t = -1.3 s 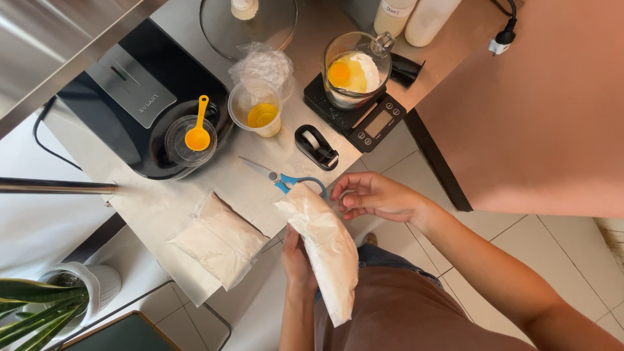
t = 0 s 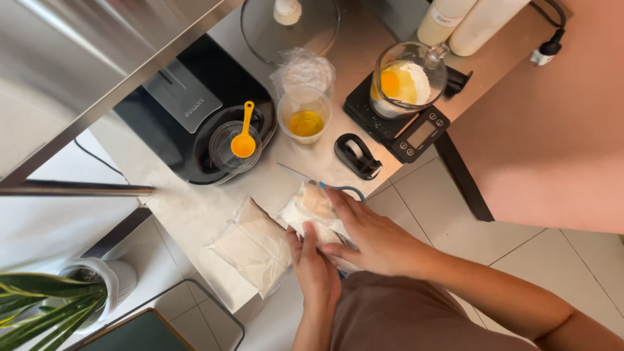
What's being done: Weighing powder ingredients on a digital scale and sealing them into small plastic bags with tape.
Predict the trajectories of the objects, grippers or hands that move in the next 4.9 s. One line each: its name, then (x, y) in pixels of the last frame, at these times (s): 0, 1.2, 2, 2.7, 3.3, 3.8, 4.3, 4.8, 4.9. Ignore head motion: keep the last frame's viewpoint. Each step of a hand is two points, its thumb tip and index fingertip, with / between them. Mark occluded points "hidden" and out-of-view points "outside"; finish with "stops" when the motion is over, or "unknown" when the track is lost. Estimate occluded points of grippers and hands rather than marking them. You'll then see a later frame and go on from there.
large plastic bag of white powder: (318, 220) (342, 227) (346, 233) (347, 238) (324, 250) (326, 242) (323, 241) (307, 240) (305, 237)
left hand: (306, 229)/(298, 216) (308, 227)/(309, 211) (296, 218)/(298, 216) (306, 230)/(299, 217) (270, 249)/(281, 235) (283, 240)/(278, 235) (283, 244)/(275, 241) (265, 256)/(273, 236) (266, 258)/(272, 236)
right hand: (327, 246)/(327, 189) (322, 222)/(313, 201) (299, 218)/(292, 185) (303, 226)/(288, 176) (314, 234)/(301, 224) (306, 221)/(309, 226) (307, 216)/(306, 223) (324, 250)/(304, 212) (323, 243)/(305, 208)

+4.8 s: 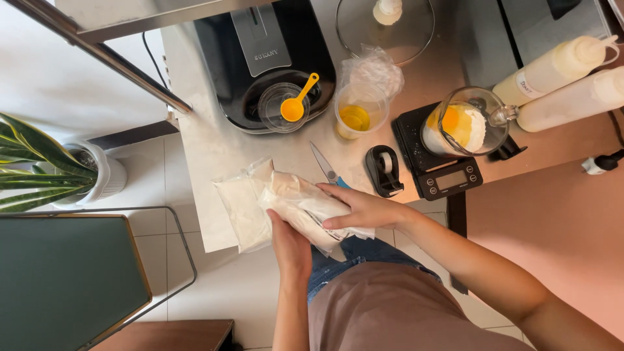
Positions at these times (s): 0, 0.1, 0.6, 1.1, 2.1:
large plastic bag of white powder: (312, 212) (311, 208) (291, 202) (226, 142) (222, 130)
left hand: (267, 207)/(279, 193) (269, 208)/(279, 192) (270, 182)/(273, 181) (213, 129)/(218, 139) (211, 158)/(225, 164)
right hand: (323, 228)/(318, 186) (325, 221)/(320, 183) (312, 217)/(313, 170) (331, 209)/(323, 194) (336, 206)/(329, 196)

